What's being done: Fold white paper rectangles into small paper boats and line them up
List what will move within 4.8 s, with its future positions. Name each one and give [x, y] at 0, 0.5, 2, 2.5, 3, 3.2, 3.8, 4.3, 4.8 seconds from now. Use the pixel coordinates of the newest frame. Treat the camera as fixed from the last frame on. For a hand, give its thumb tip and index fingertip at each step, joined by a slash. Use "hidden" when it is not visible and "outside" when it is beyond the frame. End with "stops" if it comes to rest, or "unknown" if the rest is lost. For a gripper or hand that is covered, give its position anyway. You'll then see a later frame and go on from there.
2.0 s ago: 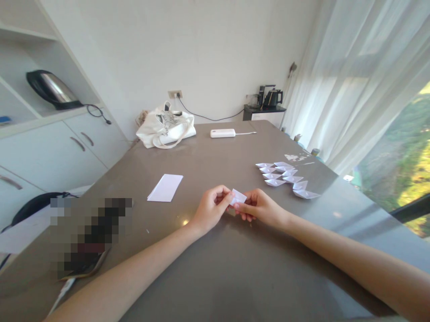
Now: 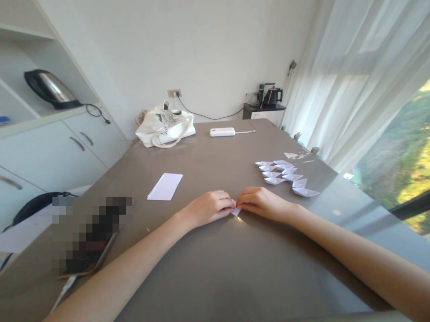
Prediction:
small white paper boat: [236, 210] [234, 206] [234, 205] [235, 205] [235, 205] [235, 204] [235, 205] [234, 200] [234, 193]
left hand: [235, 211]/[235, 212] [233, 208]/[228, 207] [229, 201]/[222, 201] [229, 202]/[229, 204] [230, 202]/[229, 205] [230, 202]/[228, 205] [231, 202]/[231, 203] [235, 200]/[230, 197] [237, 198]/[235, 191]
right hand: [238, 207]/[237, 212] [239, 206]/[238, 209] [241, 201]/[244, 201] [242, 202]/[240, 204] [242, 202]/[244, 205] [242, 202]/[244, 205] [242, 202]/[244, 201] [236, 200]/[237, 202] [237, 194]/[234, 192]

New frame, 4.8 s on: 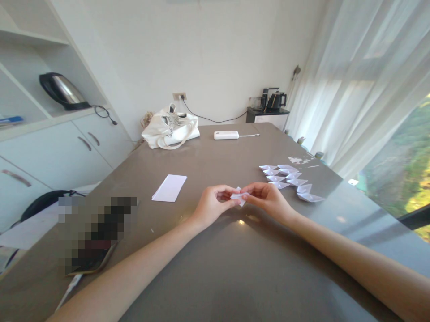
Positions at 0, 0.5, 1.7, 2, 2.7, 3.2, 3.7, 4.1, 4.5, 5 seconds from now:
left hand: [242, 201]/[240, 195] [240, 197]/[238, 192] [241, 200]/[240, 204] [241, 197]/[238, 203] [241, 197]/[240, 201] [243, 200]/[241, 203] [244, 202]/[244, 195] [244, 203]/[243, 195] [245, 202]/[242, 198] [243, 200]/[240, 200]
right hand: [242, 197]/[239, 195] [242, 196]/[239, 190] [242, 197]/[244, 206] [240, 198]/[242, 206] [241, 201]/[244, 205] [242, 201]/[244, 200] stops

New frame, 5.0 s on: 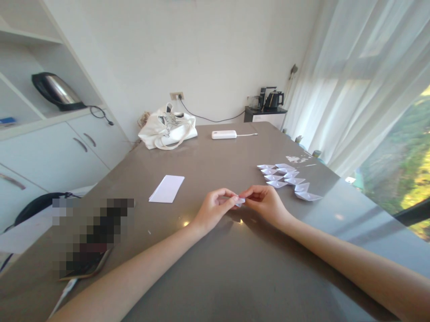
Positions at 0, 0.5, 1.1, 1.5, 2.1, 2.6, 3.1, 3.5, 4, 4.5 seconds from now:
small white paper boat: [240, 201] [236, 200] [236, 200] [237, 201] [237, 204] [235, 192] [234, 188] [240, 194] [237, 196] [236, 196]
left hand: [240, 200]/[237, 200] [241, 204]/[232, 197] [237, 196]/[235, 199] [238, 196]/[237, 200] [240, 202]/[240, 206] [230, 188]/[230, 190] [227, 185]/[224, 188] [233, 191]/[229, 193] [239, 198]/[238, 198] [238, 200]/[237, 197]
right hand: [240, 201]/[240, 201] [237, 205]/[237, 203] [235, 206]/[239, 214] [236, 205]/[239, 216] [239, 201]/[237, 204] [243, 190]/[244, 192] [247, 186]/[247, 189] [239, 197]/[236, 194] [238, 198]/[238, 201] [239, 200]/[239, 205]

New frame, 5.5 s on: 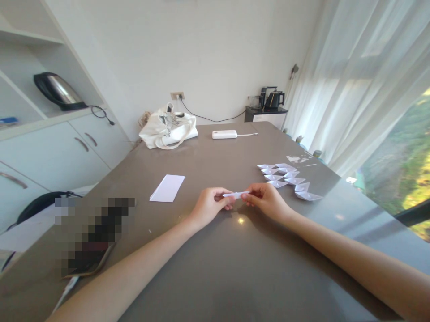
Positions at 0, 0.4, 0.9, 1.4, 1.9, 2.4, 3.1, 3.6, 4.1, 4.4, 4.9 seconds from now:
right hand: [241, 196]/[244, 203] [244, 191]/[245, 202] [243, 194]/[243, 194] [244, 196]/[240, 196] [243, 203]/[237, 202] [237, 200]/[238, 201] [241, 197]/[241, 203] [240, 196]/[241, 201] [240, 197]/[240, 202] stops

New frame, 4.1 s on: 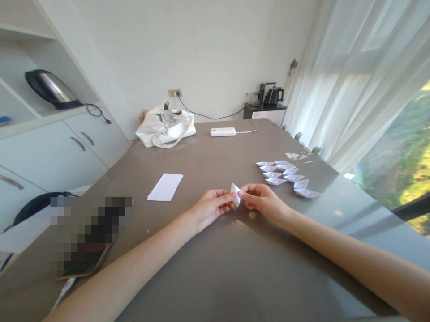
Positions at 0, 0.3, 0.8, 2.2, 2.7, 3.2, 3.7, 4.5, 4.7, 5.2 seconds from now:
small white paper boat: [235, 195] [236, 195] [237, 196] [237, 204] [235, 208] [235, 203] [234, 203] [233, 199] [236, 207] [236, 197]
left hand: [238, 196]/[237, 199] [238, 196]/[235, 200] [239, 197]/[238, 203] [233, 202]/[241, 205] [236, 205]/[240, 207] [236, 201]/[234, 205] [235, 201]/[238, 203] [232, 198]/[233, 200] [236, 203]/[237, 207] [241, 198]/[237, 195]
right hand: [239, 194]/[239, 200] [239, 194]/[239, 201] [235, 198]/[238, 203] [237, 206]/[238, 199] [236, 196]/[237, 201] [236, 195]/[238, 198] [238, 193]/[238, 197] [242, 190]/[234, 191] [237, 194]/[238, 197] [240, 189]/[240, 191]

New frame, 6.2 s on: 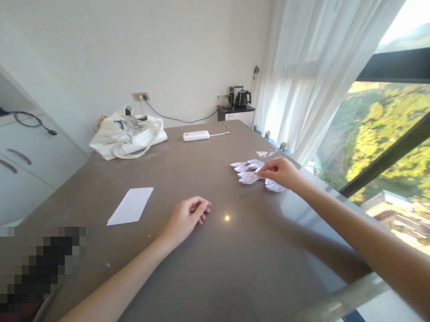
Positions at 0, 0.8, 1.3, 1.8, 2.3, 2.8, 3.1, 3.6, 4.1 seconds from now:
small white paper boat: [249, 178] [254, 186] [248, 190] stops
white paper rectangle: [132, 206] [132, 206] [132, 206] [135, 204] [134, 203] [133, 171] [187, 196] [198, 208] [206, 219]
left hand: [210, 202]/[211, 208] [210, 203]/[211, 208] [196, 195]/[197, 197] [146, 203]/[134, 201] [134, 196]/[131, 197] [134, 180]/[138, 179] [186, 190]/[185, 185] [191, 207]/[190, 205] [198, 226]/[201, 218]
right hand: [256, 173]/[260, 176] [262, 181]/[263, 182] [251, 186]/[249, 189] [200, 216]/[196, 220] [193, 215]/[191, 218] [192, 212]/[189, 207] [196, 193]/[197, 191] [208, 201]/[211, 200] [222, 204]/[218, 210]

